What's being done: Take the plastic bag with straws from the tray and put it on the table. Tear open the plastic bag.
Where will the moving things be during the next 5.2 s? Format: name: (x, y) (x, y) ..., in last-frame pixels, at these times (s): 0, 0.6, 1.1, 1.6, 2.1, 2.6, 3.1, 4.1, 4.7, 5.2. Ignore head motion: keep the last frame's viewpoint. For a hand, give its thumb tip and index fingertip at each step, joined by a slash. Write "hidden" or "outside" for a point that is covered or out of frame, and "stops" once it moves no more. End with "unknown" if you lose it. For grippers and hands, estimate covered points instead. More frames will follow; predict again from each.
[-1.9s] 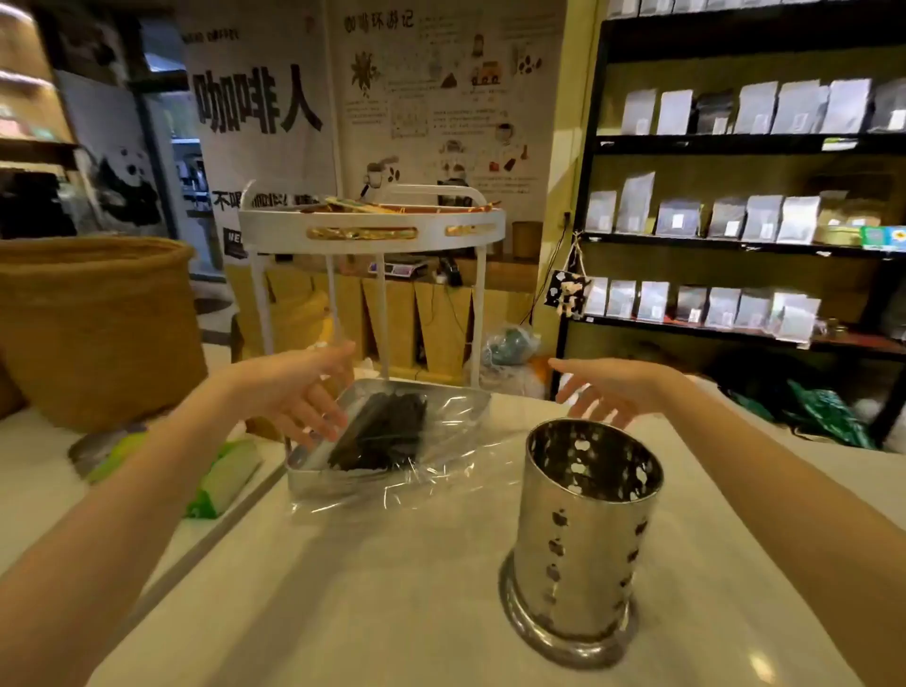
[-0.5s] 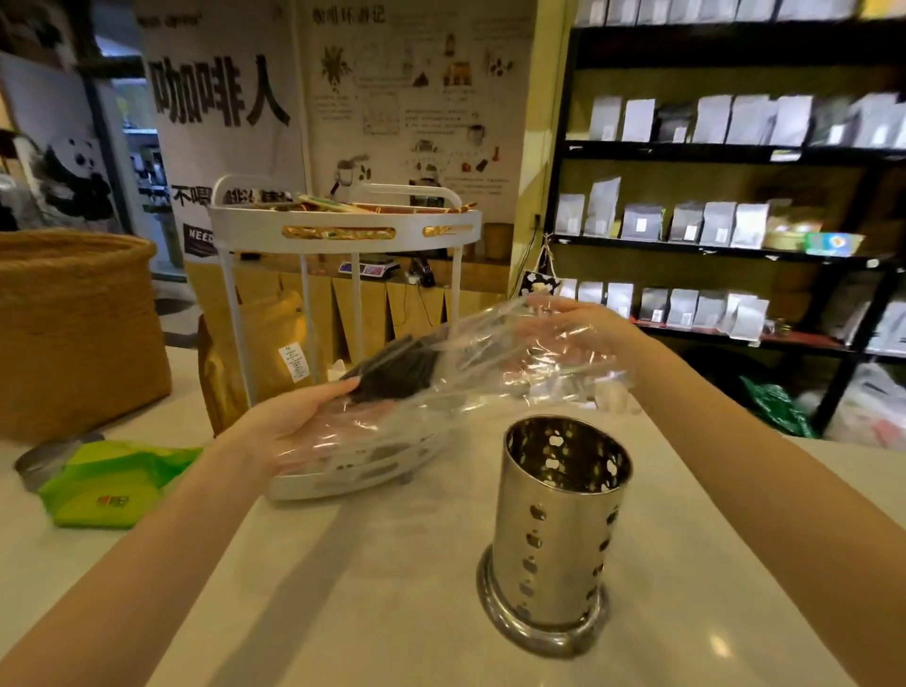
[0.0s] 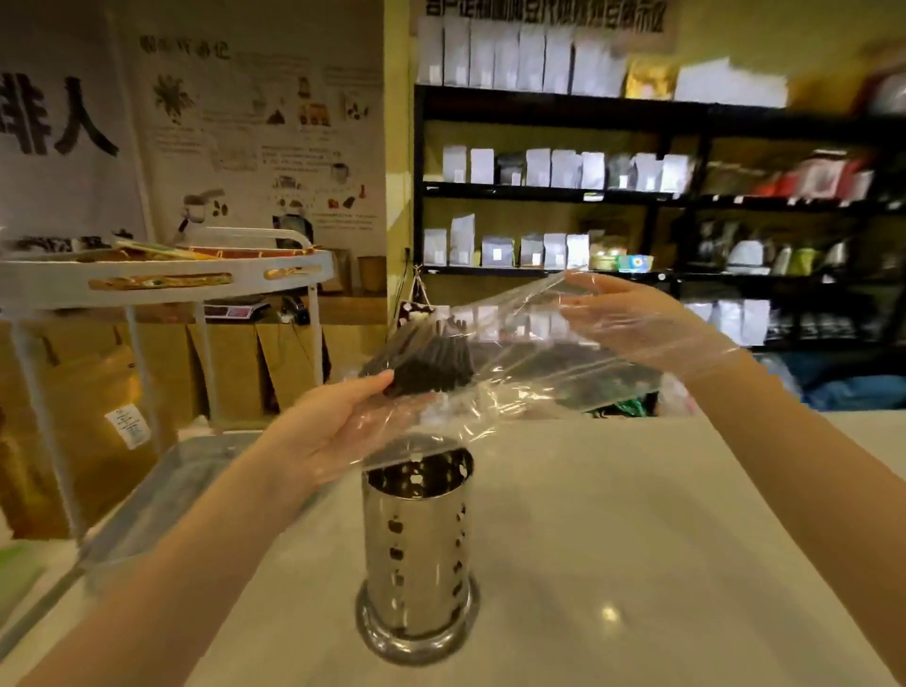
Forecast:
clear plastic bag: (517, 371) (706, 551) (647, 632) (657, 658) (658, 653) (663, 664) (676, 675) (670, 639) outside outside
bunch of black straws: (425, 358) (588, 492) (564, 577) (575, 590) stops
left hand: (396, 380)/(405, 382) (589, 543)/(589, 522) (579, 645)/(577, 623) outside/(573, 669) outside/(578, 671) outside/(578, 679) outside outside outside/(766, 683) outside/(728, 670)
right hand: (572, 306)/(556, 286) (762, 473)/(739, 441) (715, 573)/(706, 538) (616, 683)/(599, 651) outside outside outside outside outside outside

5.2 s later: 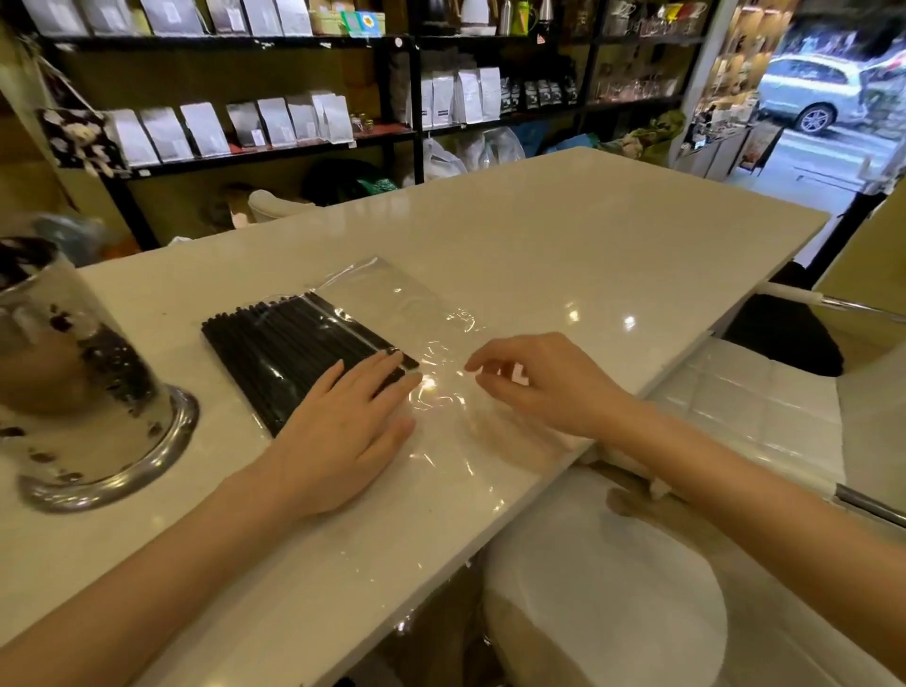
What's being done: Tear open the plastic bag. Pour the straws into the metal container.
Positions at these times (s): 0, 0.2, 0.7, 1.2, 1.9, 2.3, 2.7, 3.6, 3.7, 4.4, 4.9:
clear plastic bag: (411, 425) (393, 417) (394, 409) (398, 358) (269, 232) hidden outside outside outside outside outside
bunch of black straws: (290, 354) (290, 354) (290, 354) (313, 343) (266, 285) (88, 165) outside outside outside outside outside
left hand: (413, 415)/(424, 361) (330, 383)/(305, 338) (255, 371)/(222, 363) (246, 361)/(246, 363) (215, 265)/(299, 290) outside/(150, 143) outside outside outside outside outside
right hand: (478, 372)/(463, 369) (427, 333)/(424, 310) (423, 319)/(439, 292) (352, 253)/(360, 257) outside outside outside outside outside outside outside

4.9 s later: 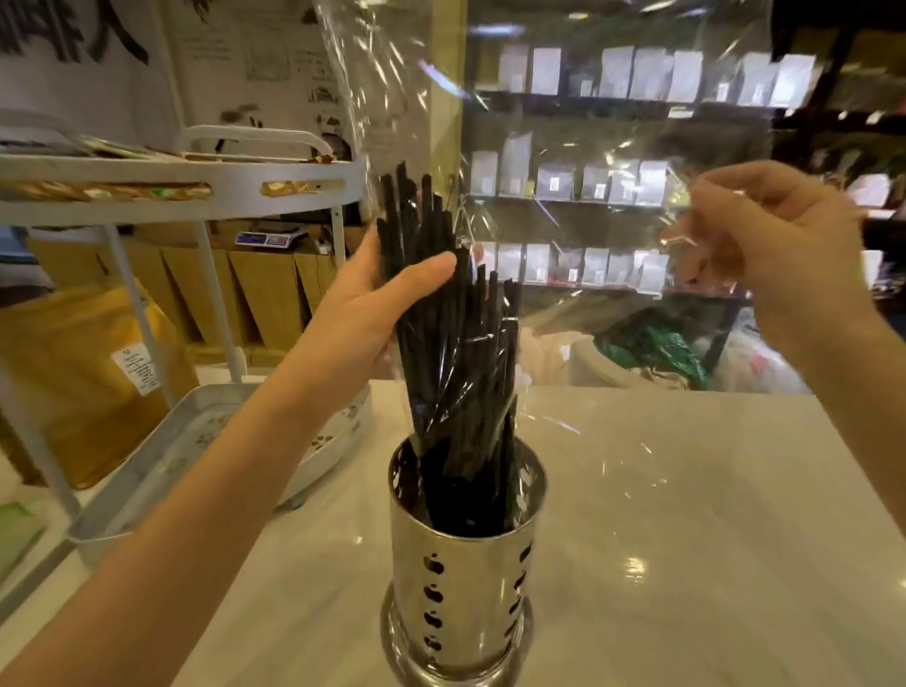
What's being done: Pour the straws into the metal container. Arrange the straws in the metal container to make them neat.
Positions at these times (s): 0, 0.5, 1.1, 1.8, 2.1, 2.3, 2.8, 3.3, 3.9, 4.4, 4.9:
clear plastic bag: (566, 234) (571, 177) (582, 162) (630, 36) outside outside outside outside (679, 638) stops
bunch of black straws: (456, 368) (459, 455) (459, 455) (459, 455) (459, 455) (459, 455) (459, 455) (459, 455) (459, 455) (459, 455) (450, 451)
left hand: (451, 264)/(456, 231) (426, 207)/(423, 151) (442, 262)/(481, 254) (435, 210)/(468, 180) (457, 91)/(498, 85) (544, 169)/(606, 172) (731, 603)/(755, 590) (633, 674)/(647, 670) outside/(642, 589) (458, 443)/(460, 333) (470, 467)/(475, 415)
right hand: (699, 174)/(693, 174) (701, 159)/(697, 151) (729, 127)/(717, 108) outside outside outside outside (774, 541)/(782, 527) (744, 503)/(751, 476) (509, 402)/(492, 370) (483, 429)/(478, 406)

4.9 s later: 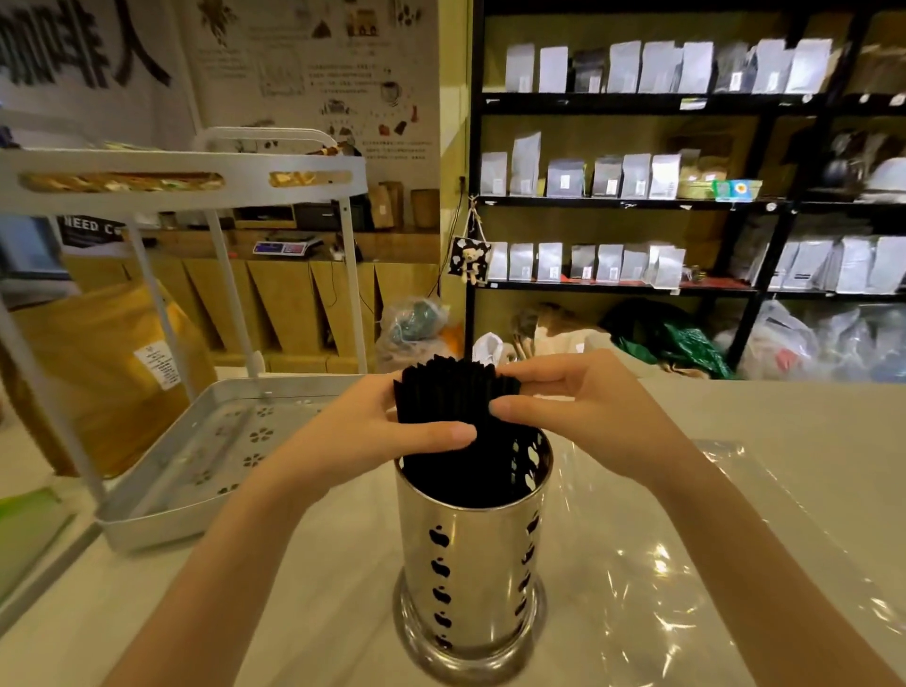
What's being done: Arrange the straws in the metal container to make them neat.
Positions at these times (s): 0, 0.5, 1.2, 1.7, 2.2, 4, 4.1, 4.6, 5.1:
bunch of black straws: (456, 422) (465, 429) (484, 453) (480, 455) (470, 460) (489, 477) (490, 475) (479, 470) (489, 472)
single black straw: hidden hidden hidden hidden hidden (333, 339) (380, 357) hidden hidden
left hand: (475, 437)/(481, 389) (501, 471)/(508, 417) (508, 511)/(538, 409) (514, 501)/(543, 400) (506, 501)/(538, 406) (269, 223)/(275, 173) (374, 286)/(370, 215) (484, 392)/(518, 398) (466, 486)/(488, 443)
right hand: (489, 402)/(482, 376) (511, 432)/(485, 383) (540, 485)/(490, 383) (519, 461)/(499, 403) (509, 449)/(487, 406) (528, 434)/(497, 402) (502, 498)/(480, 433) (492, 477)/(479, 438) (484, 486)/(467, 431)

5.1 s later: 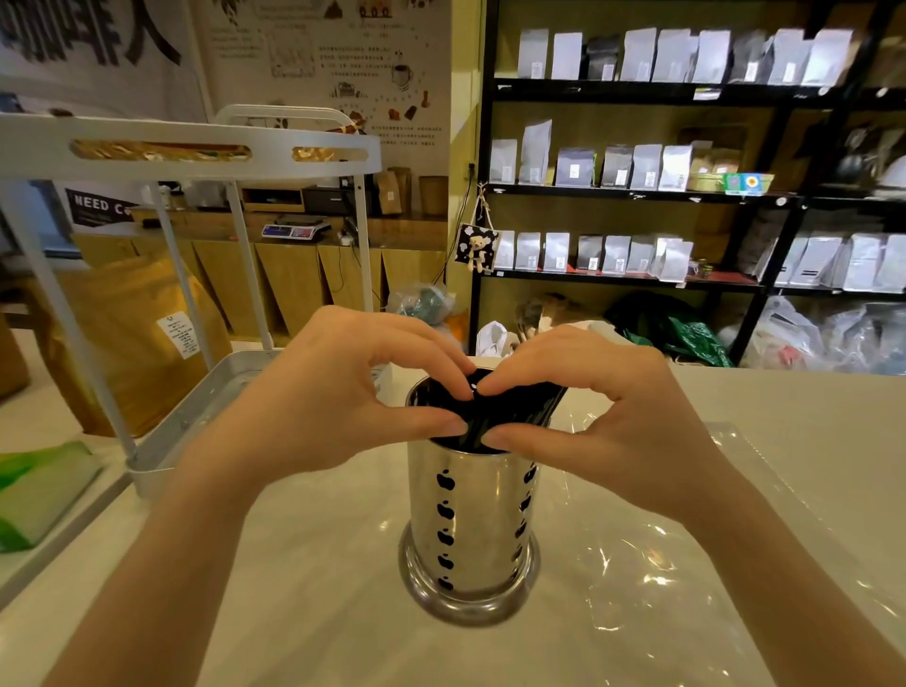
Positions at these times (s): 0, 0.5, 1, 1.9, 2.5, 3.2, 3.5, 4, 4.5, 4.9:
bunch of black straws: (493, 411) (480, 416) (479, 417) (478, 418) (476, 411) (476, 411) (469, 423) (475, 423) (489, 417) (489, 417)
single black straw: hidden hidden hidden hidden hidden hidden hidden hidden (407, 233) (485, 285)
left hand: (472, 425)/(492, 393) (473, 422)/(482, 408) (466, 427)/(482, 409) (482, 432)/(500, 401) (505, 229)/(530, 165) (451, 356)/(466, 353) (452, 434)/(471, 401) (457, 398)/(475, 376) (330, 73)/(316, 11) (385, 310)/(394, 315)
right hand: (487, 429)/(474, 381) (467, 430)/(467, 408) (476, 390)/(469, 362) (501, 398)/(487, 364) outside (468, 351)/(454, 338) (479, 354)/(458, 363) (484, 363)/(448, 363) (463, 320)/(433, 303) (566, 218)/(553, 227)

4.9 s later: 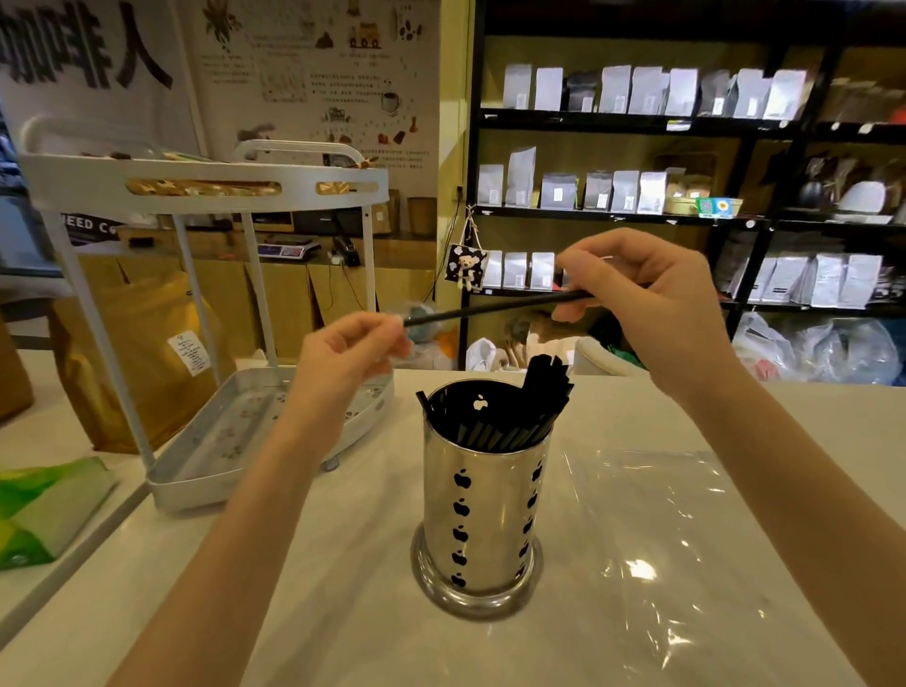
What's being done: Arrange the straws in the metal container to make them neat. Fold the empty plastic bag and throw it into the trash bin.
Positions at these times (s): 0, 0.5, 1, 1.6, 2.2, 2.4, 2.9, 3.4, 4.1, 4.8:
clear plastic bag: (679, 574) (679, 574) (679, 574) (679, 574) (679, 574) (679, 574) (679, 574) outside (761, 676) (816, 648)
single black straw: (495, 306) (521, 329) hidden hidden hidden hidden hidden hidden hidden hidden
left hand: (404, 328)/(413, 333) (438, 378)/(456, 377) (448, 357)/(471, 391) (512, 463)/(506, 373) (540, 475)/(525, 387) (537, 448)/(477, 307) outside/(740, 663) (714, 668)/(715, 594) (666, 591)/(649, 499) (683, 481)/(666, 435)
right hand: (566, 250)/(556, 257) (546, 210)/(568, 269) (445, 334)/(498, 374) (517, 322)/(492, 288) (499, 458)/(495, 390) (541, 431)/(543, 323) (800, 374)/(782, 366) outside (880, 659)/outside outside

